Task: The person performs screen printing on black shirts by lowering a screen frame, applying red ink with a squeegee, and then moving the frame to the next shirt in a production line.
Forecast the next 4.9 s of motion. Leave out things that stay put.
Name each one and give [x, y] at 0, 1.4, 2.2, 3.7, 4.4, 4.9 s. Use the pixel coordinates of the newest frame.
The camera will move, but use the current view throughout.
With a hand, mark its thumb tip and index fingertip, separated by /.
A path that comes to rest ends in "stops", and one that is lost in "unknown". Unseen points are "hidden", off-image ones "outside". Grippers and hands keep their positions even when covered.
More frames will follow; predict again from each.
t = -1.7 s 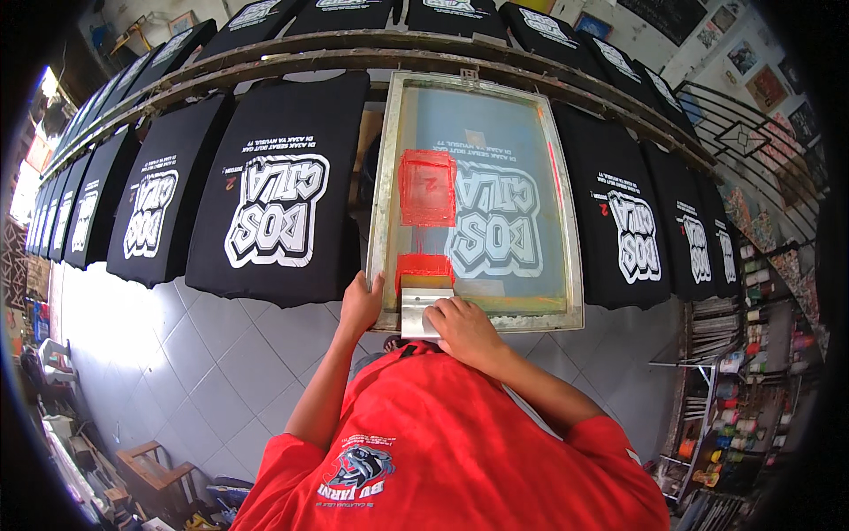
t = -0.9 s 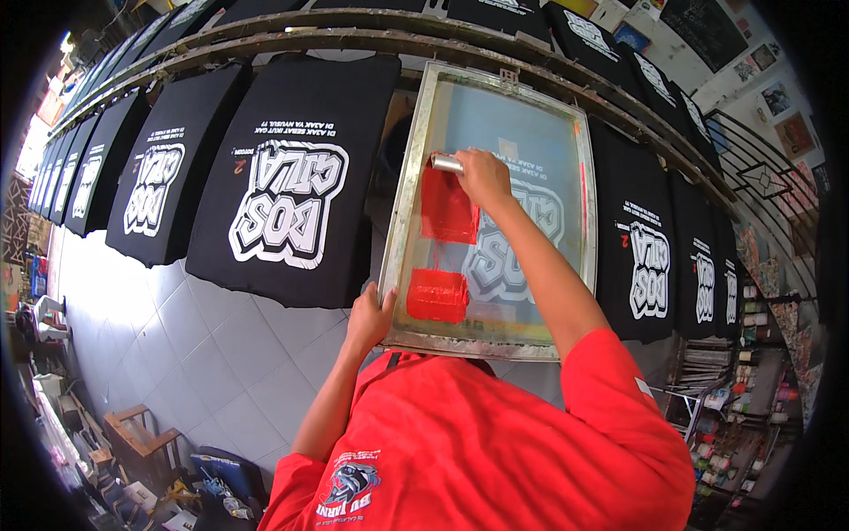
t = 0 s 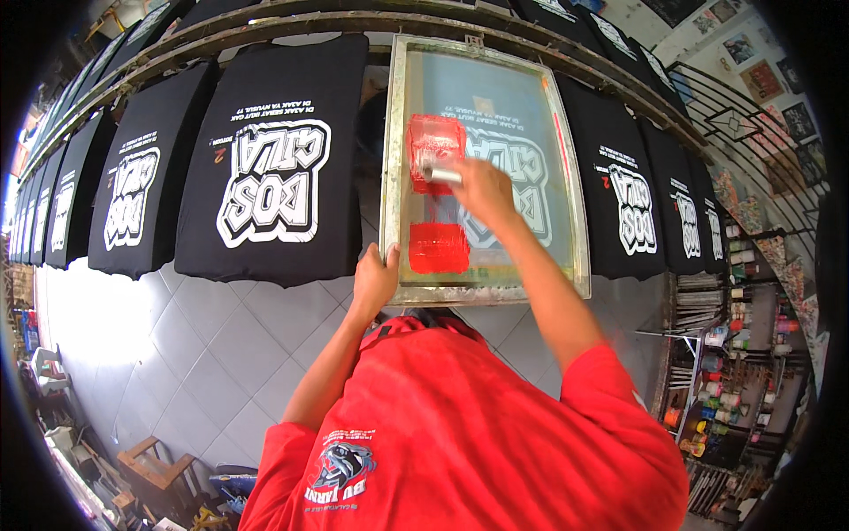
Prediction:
screen printing frame: [483, 165] [488, 173] [440, 162] [262, 167] stops
metal-handled squeegee: [446, 173] [434, 281] [195, 280] stops
left hand: [395, 246]/[381, 258] [392, 242]/[381, 254] [309, 246]/[308, 251] [176, 243]/[183, 251] [183, 248]/[185, 249] [186, 245]/[194, 250]
right hand: [456, 184]/[453, 175] [435, 313]/[449, 275] [575, 275]/[558, 291] [396, 262]/[394, 282] [396, 260]/[398, 282] [203, 318]/[193, 282]

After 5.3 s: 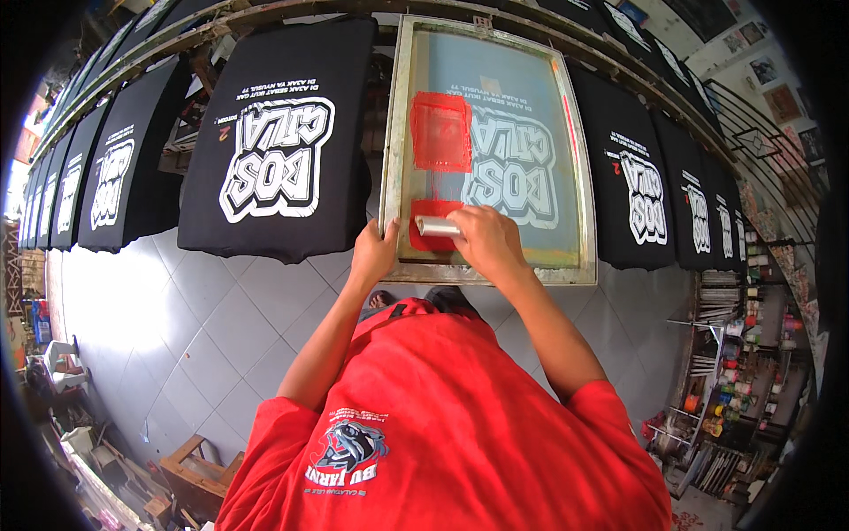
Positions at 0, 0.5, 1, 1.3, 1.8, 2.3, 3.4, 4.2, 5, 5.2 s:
screen printing frame: [484, 143] [485, 142] [485, 139] [485, 140] [486, 142] [485, 140] [495, 150] [399, 135] [255, 149] [260, 145]
metal-handled squeegee: [439, 227] [453, 179] [438, 108] [444, 110] [446, 133] [444, 153] [443, 257] [157, 250] stops
left hand: [392, 219]/[382, 227] [396, 219]/[385, 233] [394, 225]/[384, 239] [395, 224]/[383, 237] [393, 223]/[382, 235] [395, 229]/[384, 241] [390, 217]/[383, 228] [262, 223]/[268, 225] [169, 225]/[180, 229] [176, 219]/[184, 228]
right hand: [461, 237]/[456, 222] [472, 194]/[471, 183] [453, 114]/[448, 107] [463, 119]/[460, 110] [462, 145]/[462, 139] [459, 164]/[454, 156] [442, 292]/[469, 247] [542, 262]/[527, 272] [373, 241]/[375, 257] [386, 238]/[388, 256]

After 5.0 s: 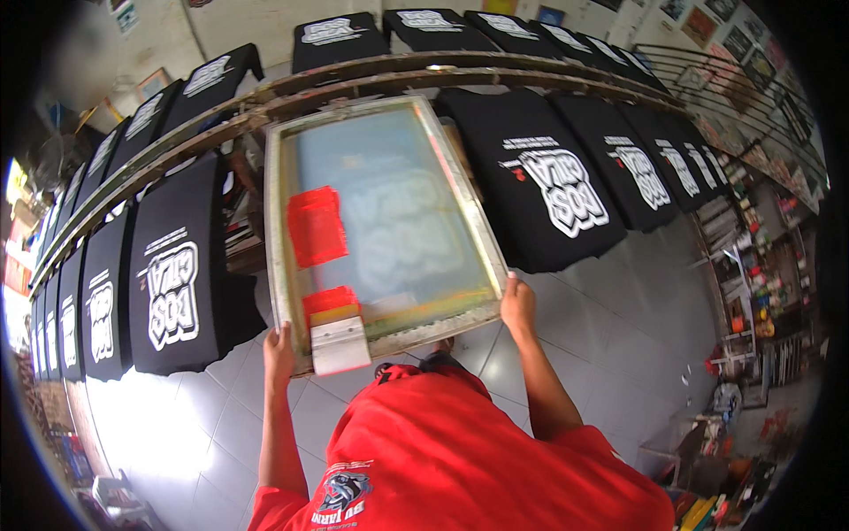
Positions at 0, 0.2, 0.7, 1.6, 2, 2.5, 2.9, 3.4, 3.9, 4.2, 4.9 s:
metal-handled squeegee: [338, 341] [338, 341] [338, 341] [338, 341] [332, 325] [319, 300] [308, 244] [315, 204] [321, 210] [335, 253] [327, 178]
left hand: [284, 322]/[292, 325] [292, 314]/[297, 323] [304, 311]/[306, 322] [304, 311]/[306, 316] [314, 310]/[312, 316] [316, 309]/[315, 322] stops
right hand: [511, 273]/[506, 289] [518, 268]/[514, 285] [526, 264]/[521, 281] [398, 370]/[389, 333] [373, 337]/[365, 323] [362, 298]/[351, 288] [349, 246]/[345, 238] [339, 205]/[337, 199] [339, 215]/[340, 207] [353, 257]/[347, 248] [332, 185]/[334, 175]

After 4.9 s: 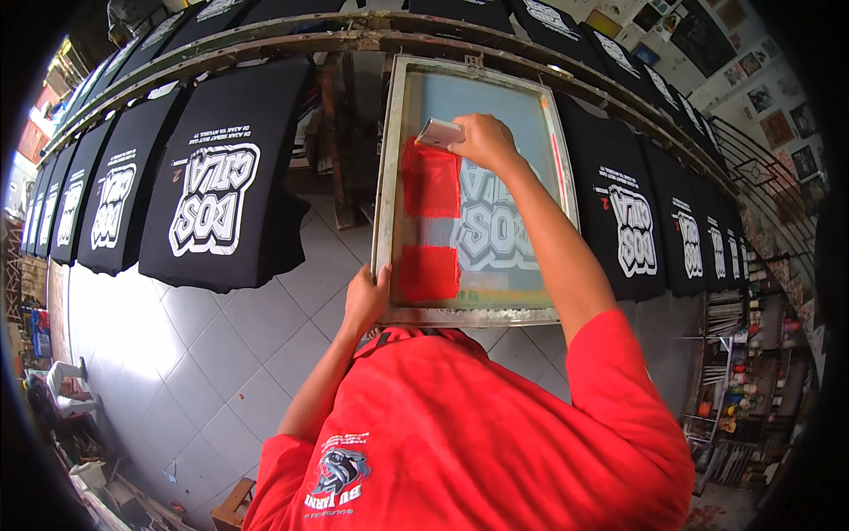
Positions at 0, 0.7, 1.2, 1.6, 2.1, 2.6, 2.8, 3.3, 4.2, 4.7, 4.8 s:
screen printing frame: [476, 186] [480, 193] [478, 190] [392, 180] [205, 201] [204, 190] [204, 187] [203, 188] [216, 183] [201, 182] [201, 182]
metal-handled squeegee: [442, 134] [424, 293] [143, 283] [143, 283] [143, 283] [143, 283] [143, 283] [143, 283] [143, 283] [145, 267] [149, 268]
left hand: [386, 266]/[374, 280] [385, 261]/[375, 269] [384, 258]/[373, 277] [272, 263]/[273, 274] [135, 268]/[144, 272] [138, 254]/[147, 260] [142, 248]/[150, 258] [144, 249]/[151, 258] [153, 253]/[158, 258] stops
right hand: [455, 145]/[459, 136] [435, 326]/[454, 289] [588, 267]/[579, 278] [542, 285]/[538, 288] [287, 278]/[307, 288] [281, 265]/[302, 278] [290, 263]/[310, 277] [293, 264]/[304, 281] [182, 300]/[188, 272] [155, 279]/[148, 264] [158, 276]/[155, 265]

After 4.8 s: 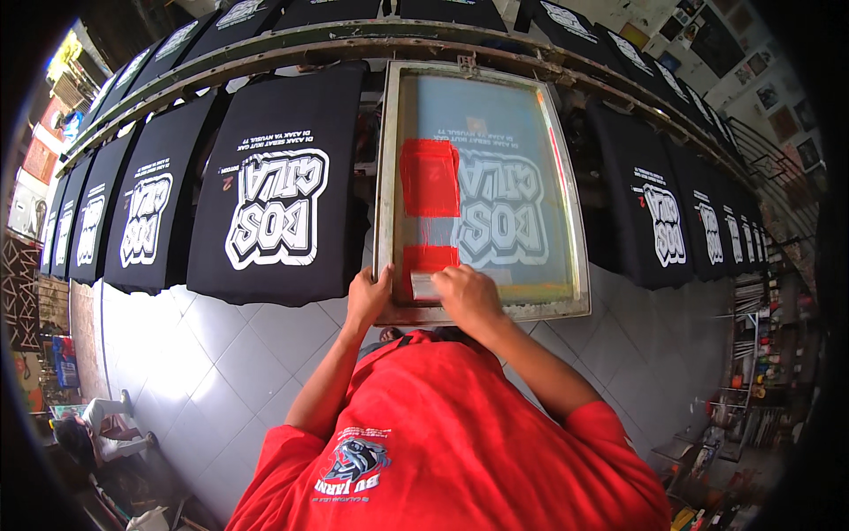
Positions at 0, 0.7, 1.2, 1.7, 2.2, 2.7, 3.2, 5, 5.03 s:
screen printing frame: [478, 186] [474, 182] [474, 186] [471, 181] [474, 184] [481, 189] [477, 191] [269, 196] [270, 196]
metal-handled squeegee: [432, 285] [427, 163] [428, 164] [435, 225] [431, 140] [433, 296] [229, 294] stops
left hand: [389, 265]/[379, 281] [390, 270]/[381, 285] [389, 267]/[378, 284] [391, 273]/[379, 290] [390, 266]/[379, 284] [389, 262]/[380, 277] [379, 262]/[372, 278] [194, 261]/[199, 273] [194, 261]/[199, 273]
right hand: [447, 294]/[442, 281] [436, 170]/[434, 161] [438, 171]/[439, 165] [439, 227]/[435, 220] [439, 147]/[440, 136] [427, 329]/[430, 297] [590, 267]/[581, 289] [389, 275]/[396, 293] [390, 275]/[396, 293]

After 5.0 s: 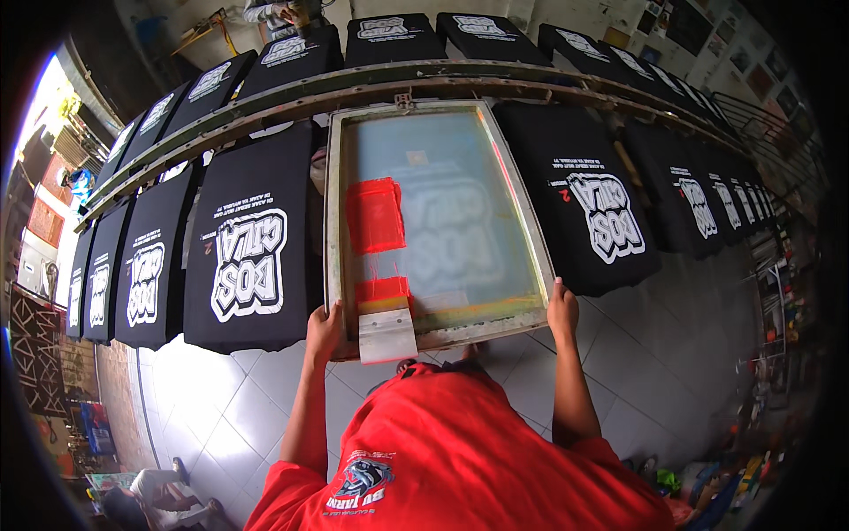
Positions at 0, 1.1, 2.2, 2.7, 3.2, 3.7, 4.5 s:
screen printing frame: [432, 223] [428, 221] [419, 215] [419, 217] [416, 213] [416, 215] [425, 223]
metal-handled squeegee: [386, 331] [386, 331] [381, 205] [382, 222] [392, 273] [375, 177] [395, 334]
left hand: [338, 301]/[337, 315] [339, 301]/[336, 317] [353, 309]/[349, 323] [353, 304]/[348, 319] [354, 307]/[350, 324] [355, 305]/[349, 324] [350, 299]/[347, 315]
right hand: [558, 277]/[552, 295] [408, 374]/[402, 334] [383, 205]/[380, 198] [386, 227]/[386, 217] [388, 270]/[385, 264] [377, 183]/[375, 164] [401, 353]/[409, 319]

